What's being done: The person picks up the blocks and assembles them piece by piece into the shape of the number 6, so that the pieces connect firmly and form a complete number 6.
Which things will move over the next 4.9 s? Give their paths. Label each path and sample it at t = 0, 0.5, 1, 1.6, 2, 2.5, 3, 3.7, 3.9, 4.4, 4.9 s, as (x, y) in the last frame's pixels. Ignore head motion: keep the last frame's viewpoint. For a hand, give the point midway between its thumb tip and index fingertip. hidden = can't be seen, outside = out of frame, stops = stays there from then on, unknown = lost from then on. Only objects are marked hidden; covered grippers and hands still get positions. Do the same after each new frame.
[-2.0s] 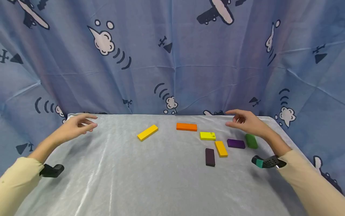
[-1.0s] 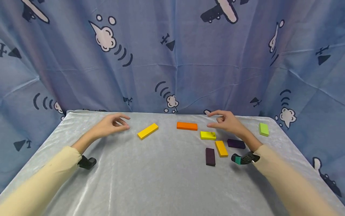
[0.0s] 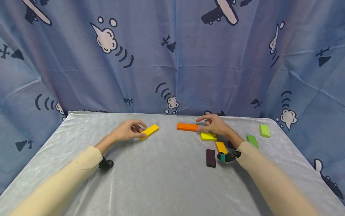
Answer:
orange block: (188, 127) (188, 127) (188, 127) (188, 127) (188, 125) (185, 124) (180, 123) (173, 123) (172, 123) (169, 124) (168, 124)
right hand: (202, 126) (201, 127) (200, 128) (199, 127) (199, 125) (196, 124) (190, 122) (184, 122) (183, 122) (180, 122) (179, 124)

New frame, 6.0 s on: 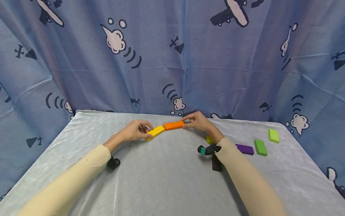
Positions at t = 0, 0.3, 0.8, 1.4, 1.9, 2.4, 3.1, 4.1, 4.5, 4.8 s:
short bright yellow block: (210, 140) (210, 140) (210, 140) (210, 140) (210, 140) (210, 140) (210, 140) (210, 140) (220, 141) (220, 140)
right hand: (187, 124) (187, 123) (186, 123) (186, 122) (195, 120) (207, 123) (222, 131) (222, 139) (220, 139) (219, 140)

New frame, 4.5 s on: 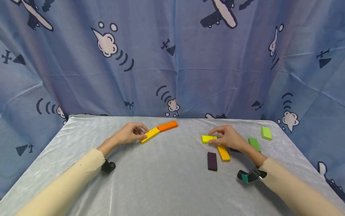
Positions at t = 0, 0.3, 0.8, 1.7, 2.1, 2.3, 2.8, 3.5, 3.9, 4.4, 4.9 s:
short bright yellow block: (210, 139) (209, 139) (208, 138) (193, 135) (187, 135) (183, 137) (177, 138) (170, 140) (163, 142) (157, 145) (153, 146)
right hand: (214, 139) (214, 140) (212, 138) (197, 135) (191, 135) (188, 136) (181, 138) (174, 141) (168, 142) (162, 144) (157, 146)

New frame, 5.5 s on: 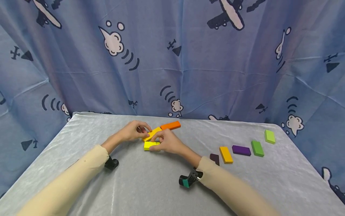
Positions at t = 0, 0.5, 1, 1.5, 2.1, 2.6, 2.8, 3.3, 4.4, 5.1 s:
right hand: (156, 146) (156, 145) (161, 147) (161, 147) (161, 146) (168, 142) (173, 140) (189, 140) (228, 140) (251, 148)

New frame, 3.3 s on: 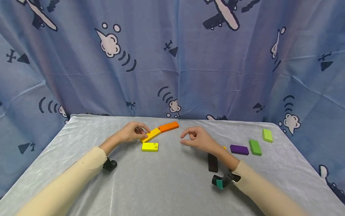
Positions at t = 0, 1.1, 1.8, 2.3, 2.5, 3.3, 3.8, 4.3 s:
purple block: (239, 149) (239, 149) (239, 149) (239, 149) (239, 149) (239, 149) (238, 144) (231, 139)
right hand: (187, 140) (226, 139) (249, 147) (249, 150) (247, 150) (246, 149) (245, 145) (238, 140)

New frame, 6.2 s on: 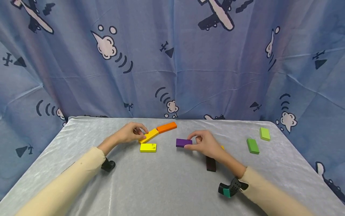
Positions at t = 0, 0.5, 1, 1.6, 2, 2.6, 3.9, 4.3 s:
purple block: (184, 143) (177, 146) (170, 149) (165, 149) stops
right hand: (191, 144) (184, 147) (178, 150) (172, 150) (172, 151) (172, 150) (177, 148) (187, 145)

